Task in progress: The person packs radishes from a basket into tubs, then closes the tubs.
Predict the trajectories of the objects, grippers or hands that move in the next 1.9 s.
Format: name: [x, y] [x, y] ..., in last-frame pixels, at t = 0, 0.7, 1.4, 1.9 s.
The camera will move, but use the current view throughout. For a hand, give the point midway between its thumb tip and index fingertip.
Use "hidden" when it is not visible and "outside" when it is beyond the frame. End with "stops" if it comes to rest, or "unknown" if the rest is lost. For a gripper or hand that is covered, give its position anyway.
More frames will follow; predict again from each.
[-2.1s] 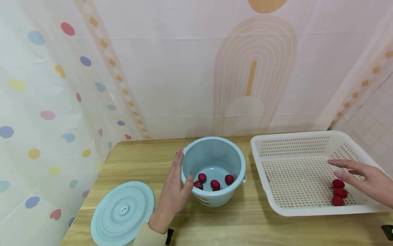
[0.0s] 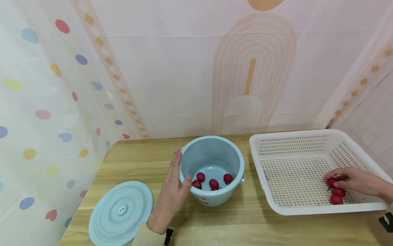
red radish: [332, 182] [334, 170] [321, 165] [303, 166]
right hand: [319, 180] [322, 168] [312, 162] [294, 166]

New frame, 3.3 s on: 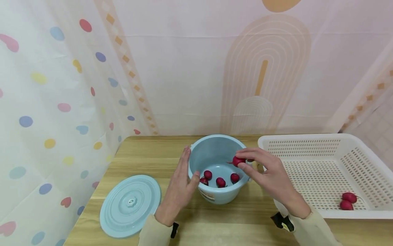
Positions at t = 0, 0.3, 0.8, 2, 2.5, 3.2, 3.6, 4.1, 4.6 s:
red radish: [239, 161] [235, 161] [232, 161] [230, 182] stops
right hand: [228, 163] [223, 162] [219, 161] [245, 169] [276, 169] [308, 169] [318, 164] [326, 166] [330, 174]

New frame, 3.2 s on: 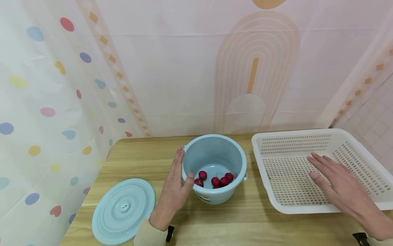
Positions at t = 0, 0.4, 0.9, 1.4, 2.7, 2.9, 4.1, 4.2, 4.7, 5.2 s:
red radish: [341, 191] [341, 191] [341, 191] [341, 191] [339, 190] [334, 189] [327, 175] [326, 174] [320, 170] [309, 166]
right hand: [300, 164] [311, 160] [318, 161] [322, 168] [323, 186] [320, 186] [315, 173] [314, 173] [310, 168] [299, 165]

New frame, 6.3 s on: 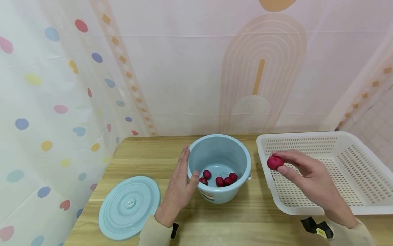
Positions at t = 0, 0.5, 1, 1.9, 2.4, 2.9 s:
red radish: [275, 163] [259, 159] [241, 161] [228, 172] hidden hidden
right hand: [266, 163] [249, 159] [231, 161] [219, 160] [226, 162] [244, 169]

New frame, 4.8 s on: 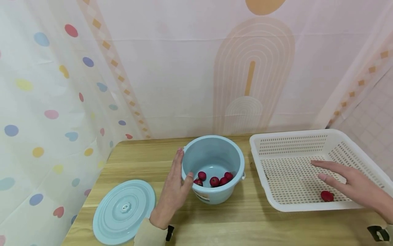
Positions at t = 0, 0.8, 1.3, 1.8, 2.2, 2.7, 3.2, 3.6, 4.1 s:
red radish: [327, 196] [327, 196] [327, 196] [326, 196] [327, 195] [327, 181] [323, 174] [315, 169] hidden
right hand: [305, 169] [311, 177] [311, 185] [312, 192] [314, 192] [315, 180] [312, 173] [305, 167] unknown

